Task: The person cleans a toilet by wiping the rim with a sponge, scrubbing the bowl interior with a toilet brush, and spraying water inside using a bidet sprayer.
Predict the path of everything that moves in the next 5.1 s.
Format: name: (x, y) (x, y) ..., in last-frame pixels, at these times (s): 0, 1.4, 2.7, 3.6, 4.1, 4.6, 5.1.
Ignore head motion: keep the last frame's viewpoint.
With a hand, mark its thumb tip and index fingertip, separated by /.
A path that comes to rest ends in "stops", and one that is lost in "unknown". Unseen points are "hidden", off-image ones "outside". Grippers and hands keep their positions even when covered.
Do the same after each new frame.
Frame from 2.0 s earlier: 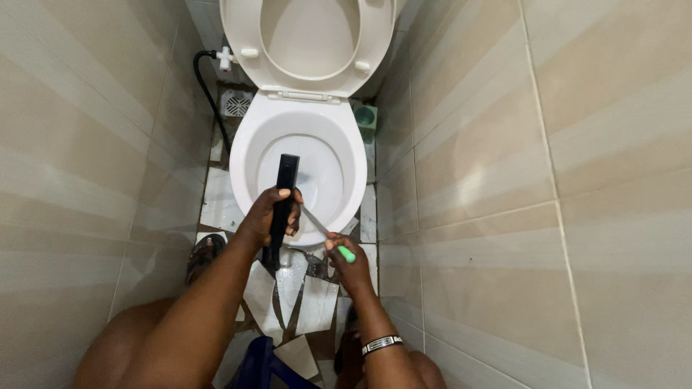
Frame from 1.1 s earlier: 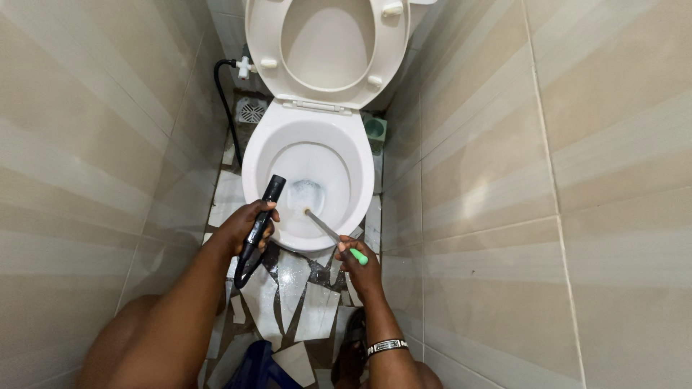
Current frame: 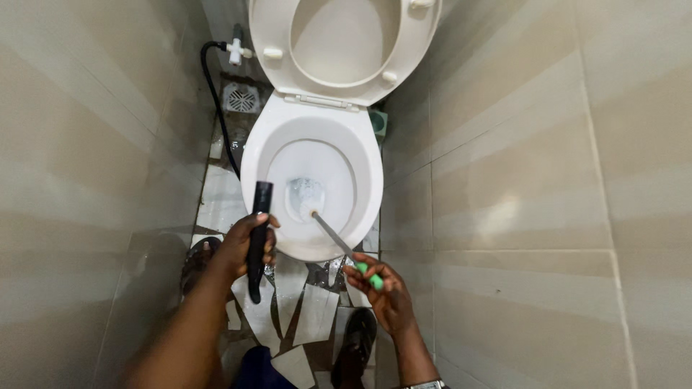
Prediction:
black bidet sprayer: (258, 236) (260, 215) (257, 215) (258, 219) (261, 218) stops
green-handled toilet brush: (342, 244) (304, 219) (308, 217) (335, 158) (312, 168) (322, 165) (317, 215)
left hand: (263, 216)/(274, 228) (266, 198)/(275, 208) stops
right hand: (384, 278)/(369, 277) (316, 257)/(314, 253) (312, 240)/(308, 243) (377, 139)/(371, 150) (336, 144)/(332, 153) (340, 155)/(338, 162) (309, 241)/(320, 246)

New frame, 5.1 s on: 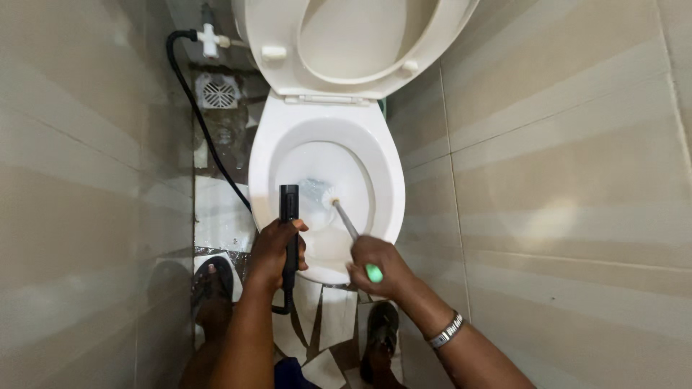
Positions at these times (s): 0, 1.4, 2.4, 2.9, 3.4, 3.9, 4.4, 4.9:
black bidet sprayer: (290, 238) (288, 242) (286, 242) (301, 260) (299, 255) (309, 253) (310, 257) (313, 258)
green-handled toilet brush: (351, 230) (362, 246) (351, 239) (401, 272) (412, 264) (411, 259) stops
left hand: (298, 222)/(303, 229) (297, 224)/(302, 231) (295, 224)/(300, 231) (314, 242)/(313, 251) (304, 234)/(312, 247) (317, 232)/(323, 245) (320, 237)/(324, 250) (322, 238)/(327, 253)
right hand: (347, 260)/(360, 264) (420, 259)/(415, 273) (382, 251)/(383, 259) (452, 298)/(438, 303) (503, 282)/(479, 284) (505, 280)/(483, 277) stops

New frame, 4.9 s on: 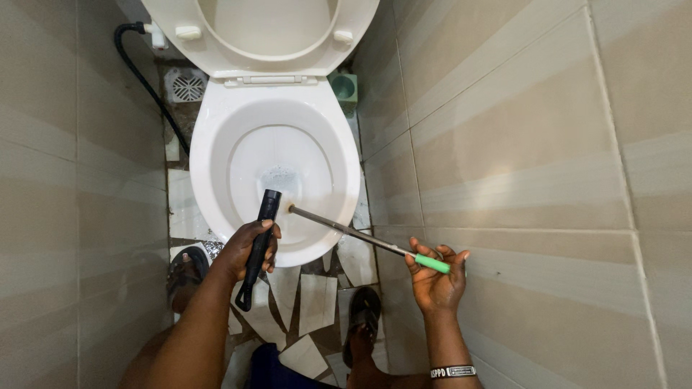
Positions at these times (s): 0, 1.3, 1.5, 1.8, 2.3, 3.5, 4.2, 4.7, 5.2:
black bidet sprayer: (259, 241) (255, 240) (255, 242) (257, 242) (254, 242) (264, 238) (252, 235) (243, 232) (240, 227)
green-handled toilet brush: (365, 237) (362, 246) (365, 239) (365, 239) (364, 238) (353, 238) (272, 195) (283, 189) (266, 183)
left hand: (268, 220)/(277, 235) (265, 219)/(272, 234) (266, 219)/(272, 235) (266, 220)/(272, 236) (264, 221)/(270, 236) (275, 218)/(281, 235) (256, 219)/(274, 235) (251, 214)/(266, 232) (247, 207)/(260, 223)
right hand: (468, 252)/(441, 249) (427, 261)/(428, 251) (433, 256)/(431, 251) (458, 252)/(436, 259) (436, 257)/(439, 254) (430, 247)/(409, 239) (292, 196)/(288, 188) (292, 168)/(291, 170) (290, 146)/(292, 150)

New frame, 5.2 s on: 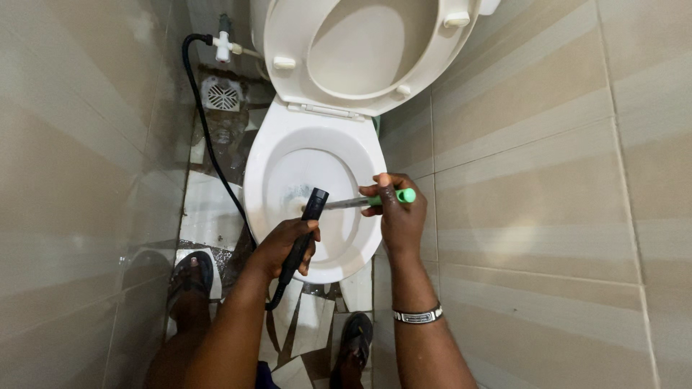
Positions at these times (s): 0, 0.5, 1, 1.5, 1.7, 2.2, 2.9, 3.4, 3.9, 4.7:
black bidet sprayer: (301, 238) (286, 230) (285, 231) (286, 231) (289, 231) (297, 231) (298, 229) (293, 231) (297, 229) (306, 235)
green-handled toilet brush: (350, 203) (375, 252) (370, 262) (377, 256) (399, 256) (451, 245) (492, 223) (410, 145) (393, 144) (387, 156)
left hand: (314, 220)/(317, 237) (298, 211)/(302, 227) (298, 213)/(300, 228) (299, 212)/(302, 227) (300, 213)/(303, 228) (309, 213)/(311, 227) (309, 211)/(312, 225) (305, 213)/(307, 226) (308, 211)/(311, 226) (317, 220)/(319, 236)
right hand: (383, 177)/(376, 179) (392, 244)/(390, 250) (378, 263)/(377, 268) (394, 263)/(392, 262) (433, 256)/(422, 266) (515, 264)/(494, 271) (564, 259)/(535, 262) (424, 154)/(419, 155) (398, 145)/(396, 150) (344, 188)/(335, 191)

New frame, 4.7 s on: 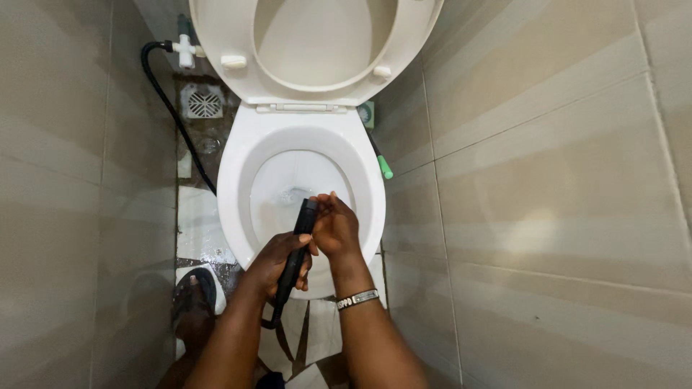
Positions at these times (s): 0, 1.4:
black bidet sprayer: (295, 252) (353, 282)
left hand: (305, 235)/(311, 250) (365, 268)/(355, 276)
right hand: (336, 192)/(327, 197) (370, 271)/(351, 269)

